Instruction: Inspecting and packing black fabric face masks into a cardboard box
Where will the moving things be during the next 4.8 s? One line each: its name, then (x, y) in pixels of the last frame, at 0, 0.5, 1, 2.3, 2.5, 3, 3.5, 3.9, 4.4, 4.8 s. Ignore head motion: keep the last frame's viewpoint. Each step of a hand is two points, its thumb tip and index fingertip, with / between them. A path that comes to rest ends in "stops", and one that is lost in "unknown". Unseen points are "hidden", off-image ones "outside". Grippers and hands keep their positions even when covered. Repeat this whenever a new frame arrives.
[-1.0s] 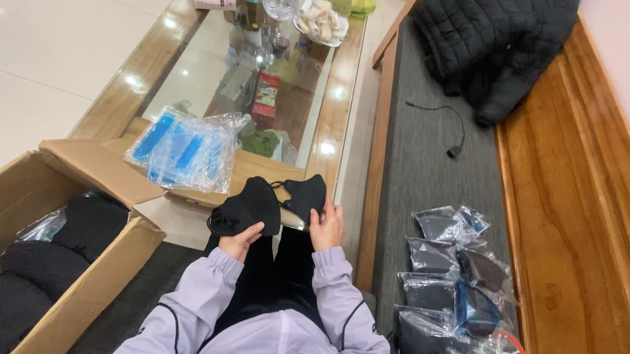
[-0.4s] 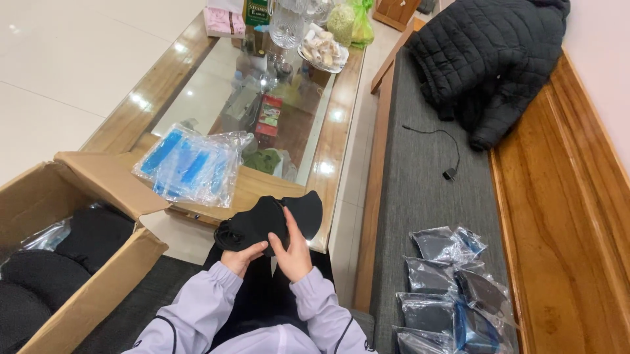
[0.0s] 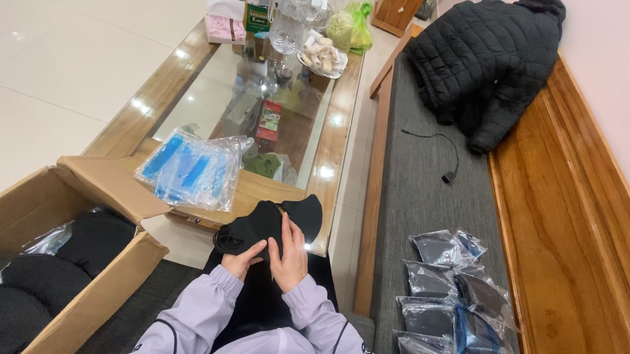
black fabric face mask: hidden hidden hidden hidden hidden hidden hidden hidden (264, 232) (301, 218)
right hand: (271, 240)/(284, 214) (273, 240)/(280, 222) (277, 237)/(279, 224) (277, 238)/(280, 222) (276, 238)/(281, 222) (277, 237)/(276, 233) (280, 238)/(268, 227) (272, 240)/(271, 226) (285, 235)/(286, 228) (310, 228)/(313, 226)

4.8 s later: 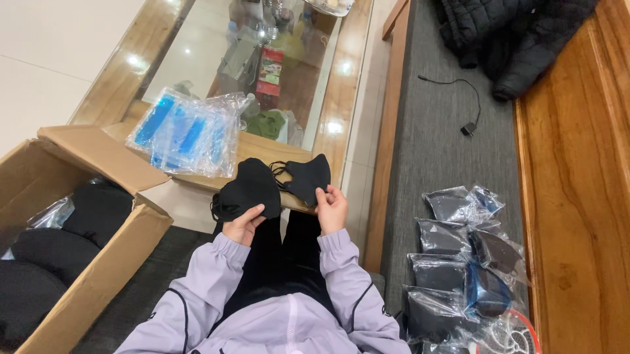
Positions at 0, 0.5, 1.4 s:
left hand: (262, 208)/(254, 204) (272, 209)/(263, 198) (276, 209)/(261, 197)
right hand: (318, 190)/(321, 188) (313, 191)/(325, 177) (276, 206)/(277, 202)

